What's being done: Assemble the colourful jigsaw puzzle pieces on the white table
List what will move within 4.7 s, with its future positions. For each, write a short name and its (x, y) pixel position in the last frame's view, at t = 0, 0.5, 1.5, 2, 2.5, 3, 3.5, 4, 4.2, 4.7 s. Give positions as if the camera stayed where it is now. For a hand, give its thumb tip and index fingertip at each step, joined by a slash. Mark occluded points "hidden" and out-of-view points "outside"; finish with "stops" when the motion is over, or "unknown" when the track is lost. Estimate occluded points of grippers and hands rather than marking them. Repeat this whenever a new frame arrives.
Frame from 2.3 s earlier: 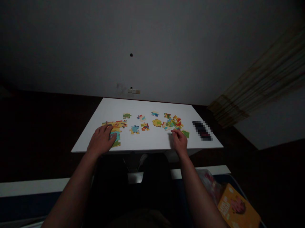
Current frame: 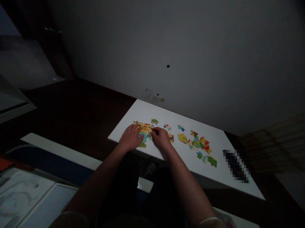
light blue puzzle piece with yellow edge: (160, 136) (160, 136) (160, 136) (160, 136) (160, 136) (160, 136) (160, 137) (158, 136) (157, 132) (155, 132)
right hand: (152, 133)/(151, 130) (150, 133)/(149, 131) (187, 154)/(183, 153) (185, 156)/(182, 154) (186, 156)/(183, 154) (185, 155)/(183, 153) (159, 141)/(162, 132) (157, 140)/(157, 133) (156, 136)/(156, 129) (154, 134)/(152, 129)

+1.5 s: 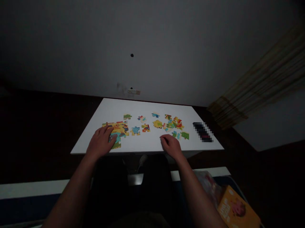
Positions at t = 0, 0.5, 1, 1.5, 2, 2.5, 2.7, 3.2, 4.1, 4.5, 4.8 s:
light blue puzzle piece with yellow edge: (136, 131) (136, 131) (136, 131) (136, 131) (136, 131) (134, 131) (132, 128) (129, 128) (137, 124) stops
left hand: (115, 135)/(114, 129) (116, 135)/(113, 128) (115, 135)/(113, 129) (115, 135)/(114, 129) (115, 137)/(113, 130) (112, 140)/(112, 132) (113, 140)/(112, 133) (113, 140)/(112, 133) (120, 135)/(120, 127) stops
right hand: (163, 139)/(160, 139) (162, 141)/(160, 140) (163, 141)/(160, 140) (162, 140)/(160, 139) (135, 136)/(137, 126) (134, 135)/(133, 128) (132, 132)/(131, 125) (129, 131)/(127, 126) (154, 130)/(150, 124) (148, 131)/(146, 125) (148, 133)/(146, 129)

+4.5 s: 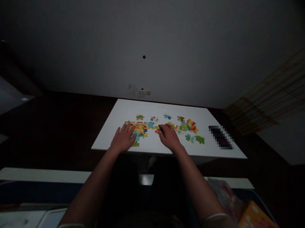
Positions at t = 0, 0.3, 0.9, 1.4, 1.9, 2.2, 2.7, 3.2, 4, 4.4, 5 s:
red and yellow puzzle piece: (158, 130) (157, 132) (151, 133) (150, 133) (150, 133) (150, 133) (152, 134) (152, 134) (163, 134) (169, 136) (169, 136)
right hand: (160, 132)/(158, 126) (160, 134)/(158, 129) (153, 135)/(151, 132) (153, 135)/(150, 133) (152, 135)/(150, 134) (152, 135)/(149, 134) (150, 136)/(153, 126) (149, 136)/(152, 133) (167, 135)/(165, 134) (180, 131)/(180, 128) (176, 130)/(181, 127)

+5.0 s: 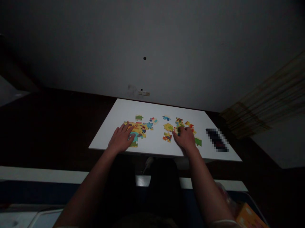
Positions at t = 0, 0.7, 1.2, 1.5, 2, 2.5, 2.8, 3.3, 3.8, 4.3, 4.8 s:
green and pink puzzle piece: (176, 130) (175, 127) (138, 118) (140, 119) (144, 119) (145, 120) (144, 120) (149, 119) (165, 126) (161, 129) (161, 129)
right hand: (174, 131)/(179, 129) (175, 128)/(176, 124) (137, 117)/(139, 117) unknown

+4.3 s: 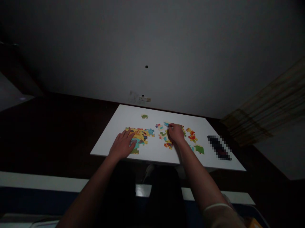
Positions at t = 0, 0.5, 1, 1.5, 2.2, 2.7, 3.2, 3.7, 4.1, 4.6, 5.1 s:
pink, white and teal puzzle piece: (159, 126) (159, 126) (159, 126) (159, 126) (159, 126) (159, 126) (157, 126) (154, 128) (152, 130) (152, 131) (154, 127)
blue and white puzzle piece: (166, 125) (166, 125) (150, 127) (148, 128) stops
right hand: (169, 128)/(168, 126) (168, 125)/(168, 121) (153, 126)/(151, 124) (151, 128)/(148, 126) (151, 129)/(148, 128) (164, 123)/(162, 121) (159, 129)/(159, 125) (160, 128)/(158, 124) (158, 130)/(156, 127) (155, 131)/(154, 130) (158, 126)/(157, 125)

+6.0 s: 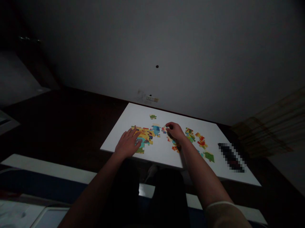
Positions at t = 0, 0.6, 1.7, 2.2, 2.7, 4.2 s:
pink, white and teal puzzle piece: (164, 130) (163, 132) (163, 133) (157, 126) (151, 124) (149, 123)
right hand: (167, 129)/(166, 126) (164, 130)/(163, 126) (163, 132)/(161, 129) (157, 122)/(159, 121) (151, 123)/(152, 121) (150, 123)/(149, 120)

